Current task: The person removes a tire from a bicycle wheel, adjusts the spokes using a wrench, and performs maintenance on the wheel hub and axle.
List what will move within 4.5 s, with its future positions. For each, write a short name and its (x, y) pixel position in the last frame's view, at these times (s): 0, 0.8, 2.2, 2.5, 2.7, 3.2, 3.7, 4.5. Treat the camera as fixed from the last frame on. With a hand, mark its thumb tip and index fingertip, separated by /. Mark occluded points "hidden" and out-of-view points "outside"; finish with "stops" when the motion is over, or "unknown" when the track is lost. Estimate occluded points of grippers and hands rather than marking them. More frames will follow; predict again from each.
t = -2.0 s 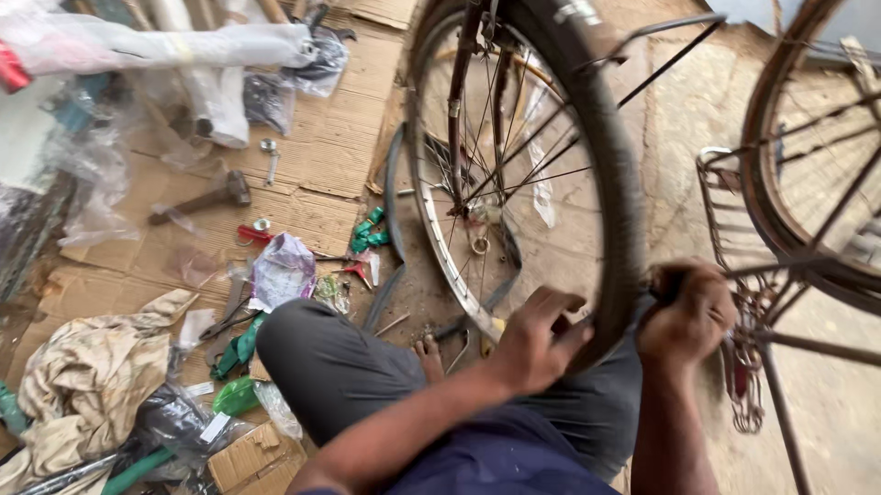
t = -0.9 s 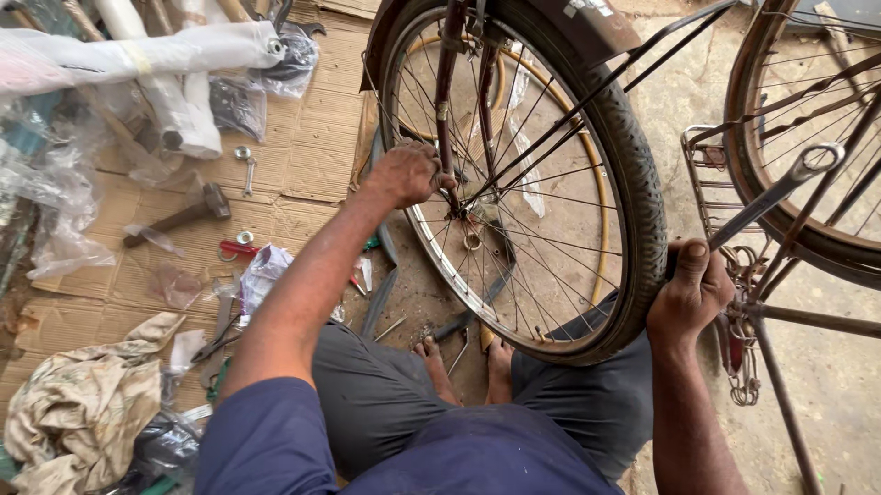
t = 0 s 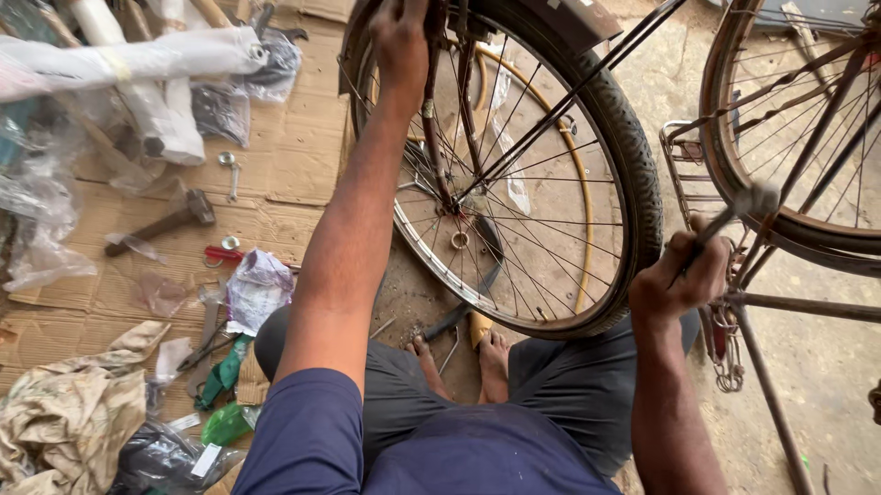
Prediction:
bicycle front wheel with fork and mudguard: (496, 172) (502, 169) (500, 168) (510, 166) (518, 164) (519, 169) (519, 167) (523, 179)
long steel combination wrench: (720, 224) (450, 249) (468, 218) (490, 221) (490, 221) (468, 242) (454, 255) (479, 215)
left hand: outside/(427, 12) (438, 21)/(450, 42) (445, 33)/(452, 51) unknown
right hand: (691, 235)/(686, 222) (445, 258)/(444, 271) (493, 224)/(488, 218) (383, 132)/(383, 133) (405, 279)/(400, 263) (407, 159)/(409, 149) (435, 286)/(428, 275) (489, 218)/(491, 210)

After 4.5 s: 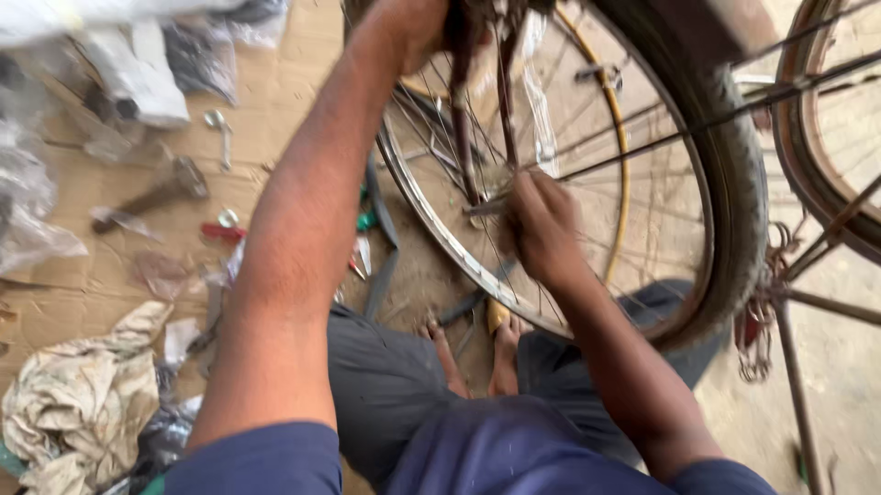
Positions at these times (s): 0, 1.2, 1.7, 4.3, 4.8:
bicycle front wheel with fork and mudguard: (551, 158) (523, 149) (525, 154) hidden (510, 159)
long steel combination wrench: (496, 206) (449, 220) (464, 207) (460, 222) (455, 262)
left hand: outside/(479, 4) outside outside unknown
right hand: (509, 214)/(513, 204) (430, 234)/(448, 212) (467, 222)/(470, 224) (456, 233)/(462, 240) (459, 283)/(465, 286)

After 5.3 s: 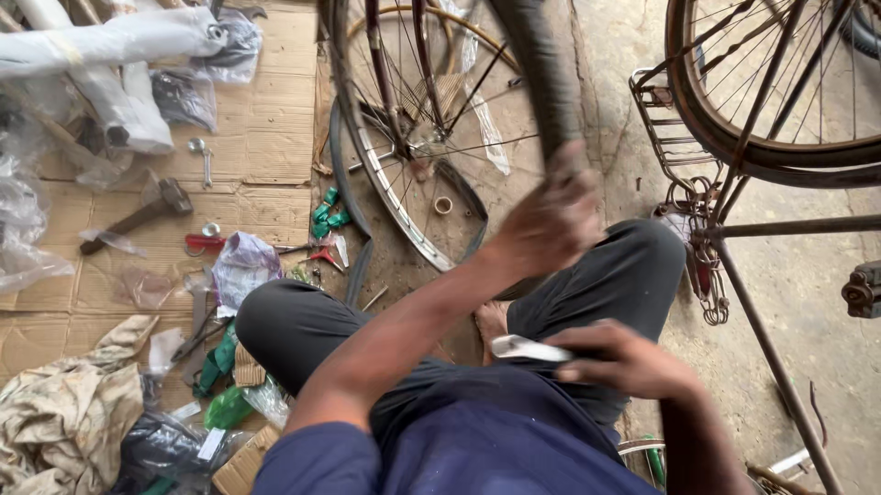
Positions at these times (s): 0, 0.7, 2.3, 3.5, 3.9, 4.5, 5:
bicycle front wheel with fork and mudguard: (447, 131) (384, 130) (368, 125) (351, 127) (358, 115) (387, 141) (454, 112)
long steel combination wrench: (540, 351) (454, 190) (413, 181) (408, 185) (409, 175) (438, 195) (454, 166)
left hand: (604, 231)/(580, 227) (414, 238)/(372, 215) outside (284, 276)/(272, 272) (302, 250)/(286, 235) (454, 274)/(425, 267) (543, 252)/(500, 219)
right hand: (562, 375)/(545, 350) (447, 192)/(443, 185) (431, 162)/(421, 182) (426, 163)/(419, 180) (427, 167)/(420, 180) (444, 170)/(436, 193) (451, 173)/(450, 174)

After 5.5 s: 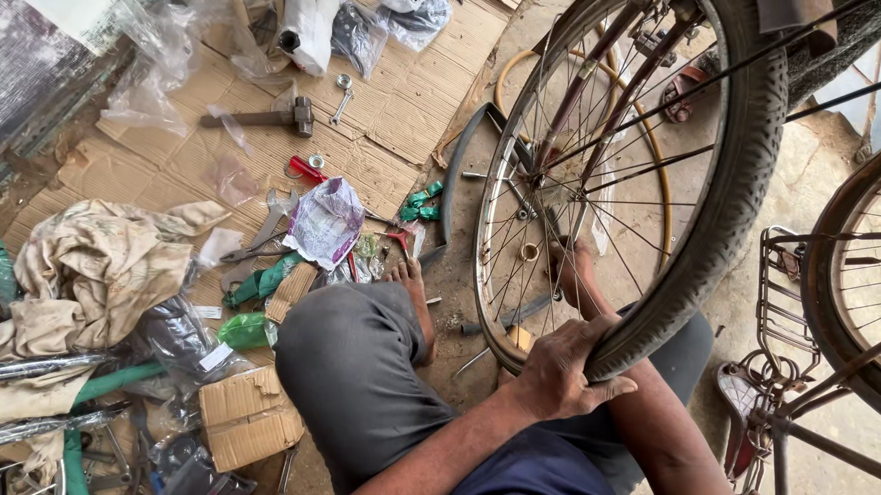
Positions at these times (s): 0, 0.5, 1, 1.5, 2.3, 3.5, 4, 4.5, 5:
bicycle front wheel with fork and mudguard: (613, 179) (586, 185) (534, 164) (512, 180) (535, 169) stops
long steel combination wrench: (555, 237) (558, 236) (539, 270) (568, 290) stops
small silver spanner: (341, 106) (341, 106) (341, 106) (341, 106) (341, 106) (341, 106) (355, 111) (364, 144) (470, 108)
left hand: (632, 390)/(617, 316) (563, 365)/(561, 316) (483, 330)/(455, 288) (336, 386)/(299, 373) (179, 419)/(170, 419) (334, 287)/(326, 284) (360, 140)/(356, 129) (388, 157)/(383, 158) (505, 274)/(509, 262)
right hand: (553, 241)/(551, 245) (539, 246)/(538, 253) (564, 233)/(564, 231) (643, 218)/(635, 214) (606, 189)/(603, 184) (717, 254)/(720, 249) unknown

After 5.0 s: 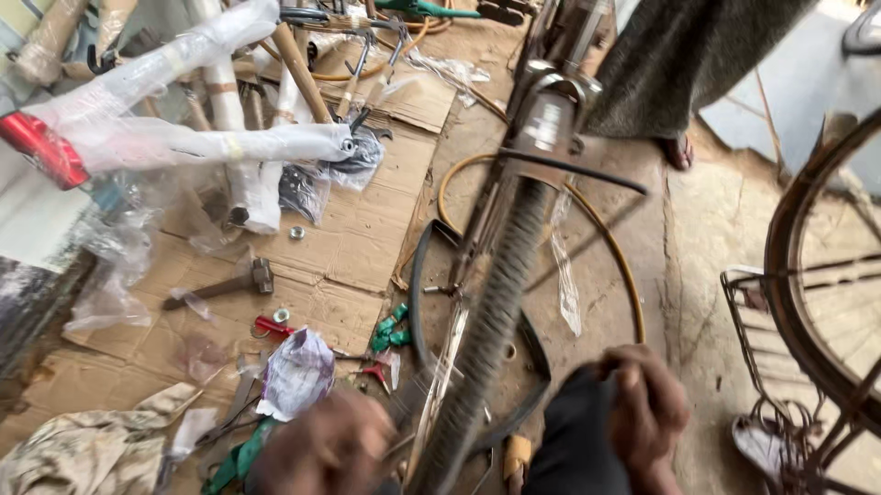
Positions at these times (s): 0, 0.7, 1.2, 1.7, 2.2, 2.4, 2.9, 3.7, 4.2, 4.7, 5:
bicycle front wheel with fork and mudguard: (489, 309) (489, 309) (489, 309) (492, 304) (487, 291) (482, 293) (492, 291) (464, 296) (486, 300) (482, 302) (482, 308)
small silver spanner: (367, 213) outside outside outside outside outside outside hidden hidden hidden hidden
left hand: (400, 398)/(398, 387) (553, 275)/(530, 249) (593, 64)/(567, 12) (583, 83)/(559, 87) (587, 81)/(555, 88) (584, 84)/(548, 90) (584, 79)/(547, 65) (477, 128)/(479, 141) (553, 102)/(517, 130) (548, 97)/(517, 124) (543, 100)/(517, 114)
right hand: (629, 368)/(610, 351) (700, 5)/(657, 26) outside/(597, 8) outside/(596, 20) outside/(595, 11) outside (624, 6)/(602, 13) outside/(595, 9) (587, 7)/(574, 19) (582, 2)/(567, 22) outside/(594, 16)

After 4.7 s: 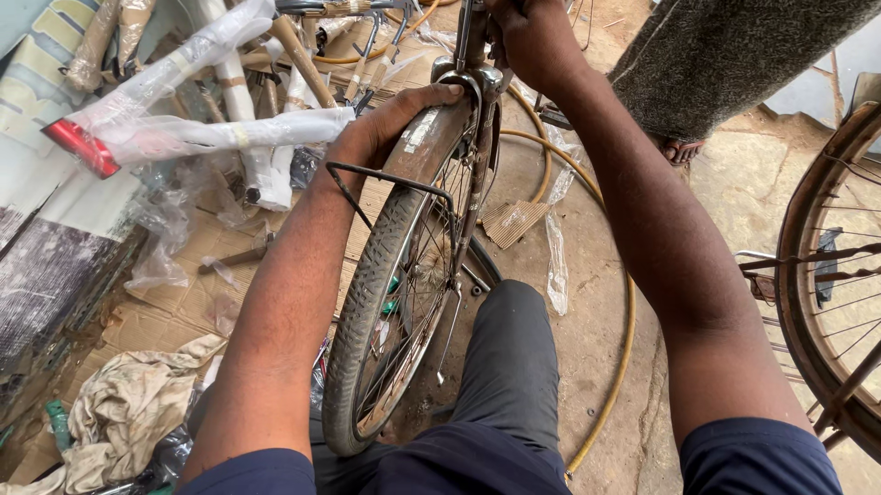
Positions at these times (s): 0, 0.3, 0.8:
right hand: (497, 1)/(490, 20) outside/(525, 12) (545, 25)/(539, 40)

